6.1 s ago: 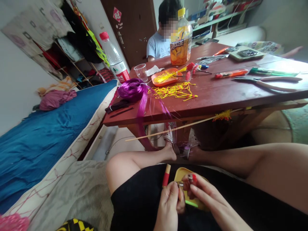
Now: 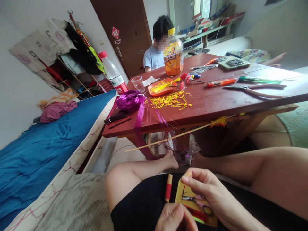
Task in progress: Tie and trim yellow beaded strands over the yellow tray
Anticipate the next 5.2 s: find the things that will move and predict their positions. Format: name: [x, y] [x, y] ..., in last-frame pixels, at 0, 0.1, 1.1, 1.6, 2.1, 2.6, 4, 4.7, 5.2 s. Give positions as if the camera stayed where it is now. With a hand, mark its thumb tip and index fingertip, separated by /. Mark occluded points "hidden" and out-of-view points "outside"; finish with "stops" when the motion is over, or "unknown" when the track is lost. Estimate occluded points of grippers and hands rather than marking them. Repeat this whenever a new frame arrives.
short yellow strand: [183, 192] [185, 189] [185, 188] [187, 188] [186, 186] [186, 187] [187, 191] [194, 225] outside
right hand: [181, 177]/[189, 190] [180, 176]/[188, 189] [183, 175]/[190, 187] [183, 175]/[193, 188] [182, 175]/[192, 188] [181, 175]/[191, 189] [185, 191]/[192, 206] [195, 218]/[199, 228] outside

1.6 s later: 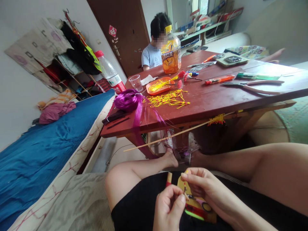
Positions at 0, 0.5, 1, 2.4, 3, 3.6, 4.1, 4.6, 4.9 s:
short yellow strand: [185, 186] [184, 185] [184, 185] [185, 190] [192, 223] outside outside stops
left hand: [185, 193]/[185, 204] [184, 191]/[184, 202] [185, 192]/[184, 201] [188, 204]/[186, 214] outside outside outside outside outside
right hand: [181, 173]/[191, 186] [180, 174]/[190, 186] [179, 174]/[189, 187] [183, 189]/[191, 204] [193, 216]/[197, 226] outside outside [201, 229]/outside outside

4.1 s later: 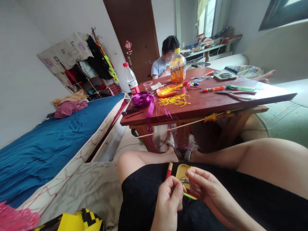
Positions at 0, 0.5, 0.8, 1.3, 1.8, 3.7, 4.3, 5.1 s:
short yellow strand: [185, 180] [186, 180] [186, 180] [187, 181] [185, 184] outside outside outside
left hand: [183, 181]/[182, 192] [183, 182]/[182, 193] [183, 183]/[184, 190] [185, 185]/[183, 191] [182, 183]/[182, 190] outside outside outside
right hand: [188, 170]/[193, 182] [191, 169]/[197, 182] [191, 170]/[196, 182] [190, 172]/[193, 183] [186, 176]/[190, 186] outside/[204, 228] outside outside

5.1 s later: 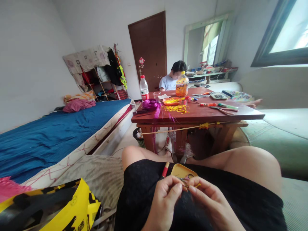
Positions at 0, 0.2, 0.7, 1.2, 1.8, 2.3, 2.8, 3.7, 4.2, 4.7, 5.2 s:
right hand: [189, 186]/[188, 189] [190, 186]/[188, 188] [190, 186]/[189, 189] [190, 185]/[188, 188] [190, 185]/[187, 187] [190, 185]/[187, 186] [191, 184]/[186, 183] [191, 182]/[188, 185] [193, 181]/[190, 188] [194, 181]/[193, 190] [195, 179]/[194, 190]

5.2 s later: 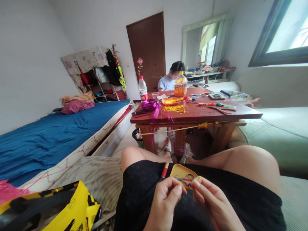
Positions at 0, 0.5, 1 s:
left hand: [183, 183]/[184, 195] [187, 188]/[187, 195] [187, 190]/[188, 196]

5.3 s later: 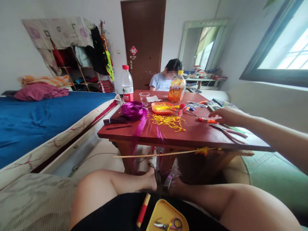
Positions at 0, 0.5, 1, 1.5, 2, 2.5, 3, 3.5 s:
pink-handled scissors: [168, 227] [168, 227] [168, 227] [168, 227] outside hidden hidden hidden

